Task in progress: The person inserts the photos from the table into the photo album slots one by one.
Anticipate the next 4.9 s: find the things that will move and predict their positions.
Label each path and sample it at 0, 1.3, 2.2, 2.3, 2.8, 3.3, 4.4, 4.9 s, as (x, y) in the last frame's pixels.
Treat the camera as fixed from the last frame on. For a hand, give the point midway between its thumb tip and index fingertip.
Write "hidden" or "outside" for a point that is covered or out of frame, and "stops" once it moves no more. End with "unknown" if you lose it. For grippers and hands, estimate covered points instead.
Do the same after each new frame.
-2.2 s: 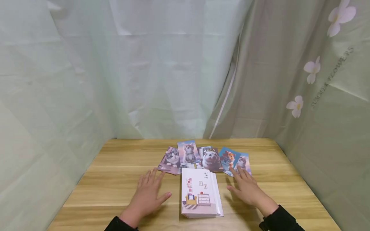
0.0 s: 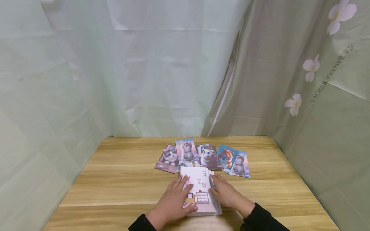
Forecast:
white photo album: (200, 191) (200, 190) (200, 189) (200, 189) (199, 190) (198, 191) (184, 189) (182, 190)
left hand: (189, 197) (192, 200) (192, 192) (192, 191) (188, 183) (175, 183) (149, 185) (148, 193)

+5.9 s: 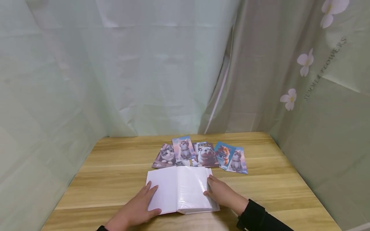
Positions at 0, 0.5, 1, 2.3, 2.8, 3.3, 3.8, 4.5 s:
left hand: (153, 200) (153, 201) (159, 199) (182, 201) stops
right hand: (200, 187) (199, 187) (199, 187) (200, 187) (200, 187) (214, 161) (222, 148) (225, 149)

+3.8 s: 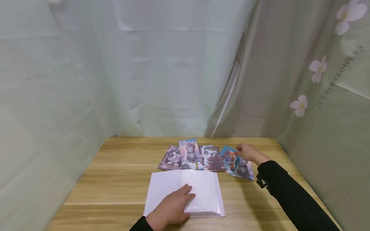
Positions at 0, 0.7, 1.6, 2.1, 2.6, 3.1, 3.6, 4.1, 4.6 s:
blue photo of an orange animal: (230, 158) (230, 158) (229, 158) (231, 155) (239, 153) (239, 147) (216, 144) (202, 145) (200, 149)
right hand: (229, 152) (232, 153) (231, 154) (236, 150) (245, 146) (244, 140) (223, 137) (210, 141) (208, 146)

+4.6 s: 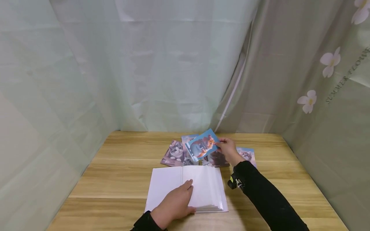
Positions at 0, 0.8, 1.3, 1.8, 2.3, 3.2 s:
blue photo of an orange animal: (203, 145) (199, 149) (200, 153) (200, 153) (198, 153) (197, 153)
right hand: (211, 142) (207, 144) (207, 146) (206, 143) (201, 140) (198, 139)

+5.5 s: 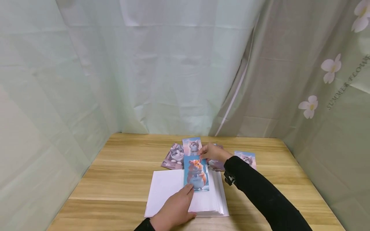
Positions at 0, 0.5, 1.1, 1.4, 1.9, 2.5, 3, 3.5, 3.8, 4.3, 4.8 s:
blue photo of an orange animal: (197, 173) (196, 178) (197, 179) (197, 179) (197, 179) (196, 185) (196, 187) (196, 188) (196, 188) (194, 185) (187, 178)
left hand: (188, 203) (188, 203) (188, 203) (190, 204) (190, 203) (190, 203) (190, 203) (190, 203) (190, 202) (187, 198) (179, 190)
right hand: (192, 158) (192, 162) (191, 161) (188, 161) (189, 163) (187, 167) (186, 169) (186, 169) (186, 167) (191, 160) (196, 158)

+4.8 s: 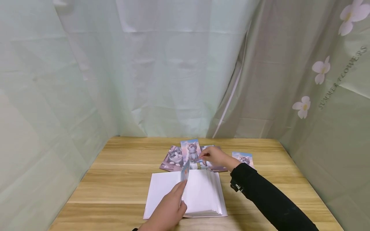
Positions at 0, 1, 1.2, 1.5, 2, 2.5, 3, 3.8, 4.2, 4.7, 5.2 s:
pastel photo of a gray kitten: (243, 166) (243, 166) (243, 166) (243, 166) (243, 166) (243, 166) (243, 166) (243, 165) (244, 166) (243, 158) (226, 146)
left hand: (177, 191) (151, 200) (152, 202) (153, 204) (155, 206) (155, 208) (156, 208) (158, 205) (164, 207) stops
right hand: (194, 159) (205, 161) (207, 160) (212, 159) (222, 151) (235, 149) (241, 154) (238, 157) (240, 155) (239, 144) (228, 132)

